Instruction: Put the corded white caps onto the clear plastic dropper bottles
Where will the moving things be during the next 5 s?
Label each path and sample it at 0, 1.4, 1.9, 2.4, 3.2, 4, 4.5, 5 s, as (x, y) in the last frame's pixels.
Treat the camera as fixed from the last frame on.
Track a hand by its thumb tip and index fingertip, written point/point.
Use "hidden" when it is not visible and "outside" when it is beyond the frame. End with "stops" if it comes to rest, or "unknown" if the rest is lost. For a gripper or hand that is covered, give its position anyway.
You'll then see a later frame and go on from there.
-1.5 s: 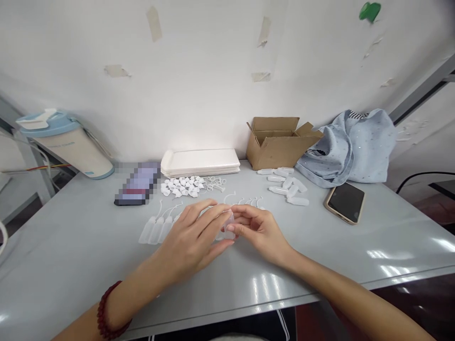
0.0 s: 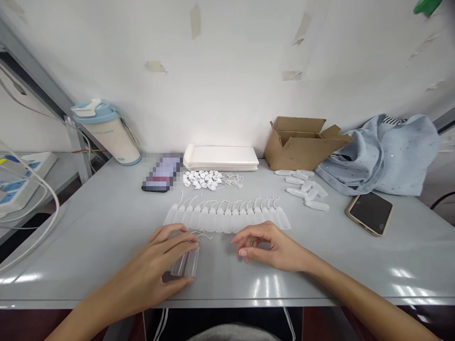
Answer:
clear plastic dropper bottle: hidden hidden (295, 190) (265, 205) (253, 221) (256, 228) (254, 230) (232, 271)
white corded cap: hidden hidden (220, 157) (235, 199) (243, 218) (250, 213) (252, 214) (232, 250)
left hand: (186, 271)/(198, 248) (242, 183)/(242, 188) (225, 157)/(223, 156) (237, 200)/(236, 204) (243, 220)/(242, 222) (249, 229)/(248, 218) (250, 240)/(260, 216) (226, 279)/(243, 260)
right hand: (239, 255)/(232, 248) (295, 188)/(288, 186) (297, 193)/(291, 191) (266, 209)/(259, 199) (257, 225)/(247, 217) (257, 228)/(248, 215) (258, 226)/(240, 214) (239, 274)/(223, 267)

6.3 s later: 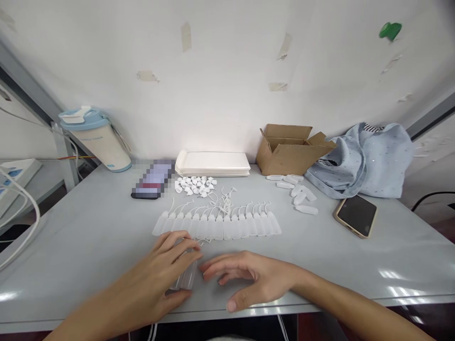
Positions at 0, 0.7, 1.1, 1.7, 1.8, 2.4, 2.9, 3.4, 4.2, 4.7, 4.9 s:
clear plastic dropper bottle: hidden hidden hidden (297, 202) (285, 198) (243, 225) (242, 230) (241, 236) (221, 277) (202, 280) (202, 277)
white corded cap: hidden hidden (228, 196) (209, 185) (216, 192) (238, 220) (240, 222) (236, 222) (222, 255) hidden hidden
left hand: (181, 281)/(204, 262) (229, 212)/(225, 215) (229, 197)/(229, 203) (209, 188)/(208, 188) (216, 195)/(216, 196) (234, 221)/(239, 223) (234, 224)/(242, 224) (234, 223)/(238, 222) (214, 278)/(226, 262) (193, 284)/(212, 268) (192, 282)/(212, 268)
right hand: (231, 336)/(198, 279) (290, 188)/(281, 186) (308, 200)/(301, 198) (298, 206)/(296, 205) (278, 202)/(277, 200) (243, 232)/(237, 223) (242, 233)/(240, 217) (240, 234)/(240, 226) (224, 271)/(227, 263) (222, 290)/(212, 272) (223, 298)/(207, 272)

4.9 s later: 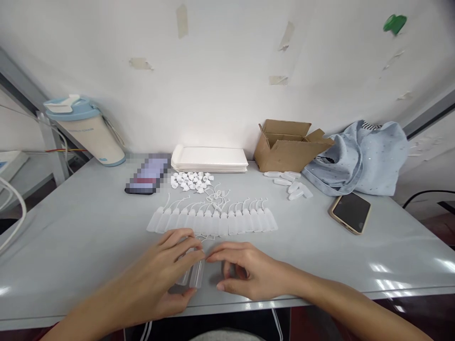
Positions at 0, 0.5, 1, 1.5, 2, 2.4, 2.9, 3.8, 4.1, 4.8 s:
clear plastic dropper bottle: hidden hidden hidden hidden (295, 195) (291, 193) (234, 234) (236, 229) stops
white corded cap: hidden hidden hidden hidden (212, 190) (211, 199) (225, 219) (231, 221) (230, 220) (233, 215)
left hand: (187, 278)/(207, 264) (187, 275)/(205, 259) (200, 241)/(210, 230) (216, 202)/(215, 209) (215, 193)/(213, 194) (213, 202)/(212, 203) (225, 218)/(227, 220) (228, 221)/(232, 225) (231, 221)/(230, 222) (231, 215)/(234, 218)
right hand: (218, 294)/(202, 268) (220, 301)/(201, 268) (234, 257)/(225, 249) (288, 183)/(281, 182) (307, 196)/(291, 193) (297, 196)/(288, 192) (234, 244)/(226, 230) (236, 236)/(230, 219) (236, 234)/(236, 223) (237, 232)/(231, 211)

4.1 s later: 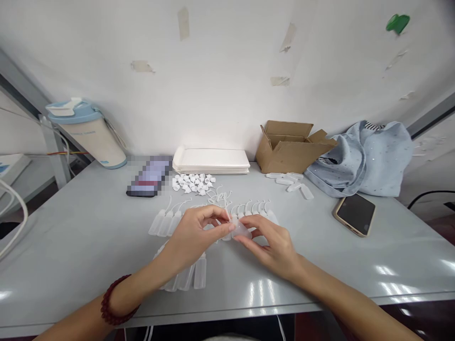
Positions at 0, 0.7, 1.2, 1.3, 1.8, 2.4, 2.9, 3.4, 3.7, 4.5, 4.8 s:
clear plastic dropper bottle: (241, 230) (241, 230) (241, 231) (239, 232) (235, 238) (213, 282) (210, 275) stops
white corded cap: (233, 224) (236, 218) (239, 217) (238, 218) hidden hidden hidden (210, 255) stops
left hand: (235, 225)/(233, 225) (234, 219)/(237, 222) (242, 239)/(243, 221) (241, 238)/(242, 223) (231, 241)/(237, 228) (203, 285)/(220, 271) (205, 283)/(217, 267) (216, 224)/(223, 221) (221, 209)/(222, 215) (218, 198)/(217, 201) (208, 198)/(209, 200)
right hand: (240, 237)/(239, 226) (241, 236)/(234, 214) (239, 233)/(238, 220) (238, 233)/(238, 221) (238, 240)/(234, 226) (237, 269)/(231, 278) (236, 272)/(231, 281) (254, 218)/(252, 224) (291, 184)/(285, 184) (304, 191)/(289, 185) (286, 192)/(279, 186)

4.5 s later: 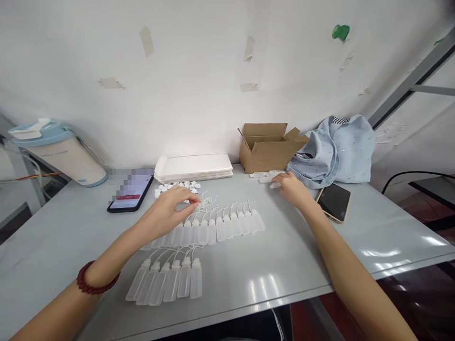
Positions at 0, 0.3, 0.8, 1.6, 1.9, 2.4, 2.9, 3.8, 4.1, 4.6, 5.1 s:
clear plastic dropper bottle: (276, 185) (267, 186) (216, 245) (222, 225) (221, 229) (222, 229) (223, 234) (222, 232) (221, 237) (212, 284) (215, 286)
white corded cap: (198, 201) (190, 202) (210, 229) (213, 220) (215, 221) (217, 220) (216, 229) (222, 220) (222, 222) (215, 264) hidden
left hand: (199, 204)/(200, 207) (188, 205)/(190, 207) (206, 227)/(210, 230) (207, 224)/(216, 225) (210, 226)/(218, 228) (203, 226)/(218, 225) (217, 233)/(216, 239) (220, 241)/(223, 223) (221, 245)/(223, 227) (207, 303)/(211, 285) (212, 306)/(214, 287)
right hand: (285, 186)/(272, 183) (268, 190)/(261, 184) (218, 254)/(211, 244) (224, 231)/(221, 222) (222, 238)/(218, 222) (222, 239)/(217, 221) (223, 242)/(214, 229) (222, 234)/(216, 217) (220, 237)/(216, 224) (216, 281)/(222, 283) (222, 281)/(222, 285)

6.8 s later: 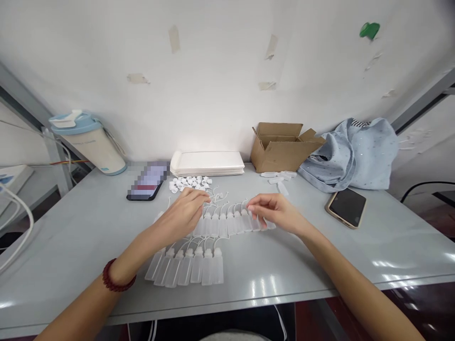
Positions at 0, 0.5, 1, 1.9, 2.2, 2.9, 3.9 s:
clear plastic dropper bottle: (283, 189) (284, 187) (281, 188) (273, 182) (272, 183) (270, 184) (259, 194)
white corded cap: hidden hidden hidden (204, 191) (205, 192) (198, 183) (200, 186)
left hand: (200, 206)/(212, 204) (191, 209)/(210, 204) (196, 199)/(207, 192) (205, 191)/(206, 194) (205, 193)/(205, 195) (197, 186)/(198, 187) (199, 187)/(203, 188)
right hand: (249, 207)/(248, 211) (281, 186)/(277, 181) (280, 190)/(277, 183) (271, 184)/(274, 177) (270, 185)/(272, 178) (267, 186)/(267, 181) (259, 196)/(256, 189)

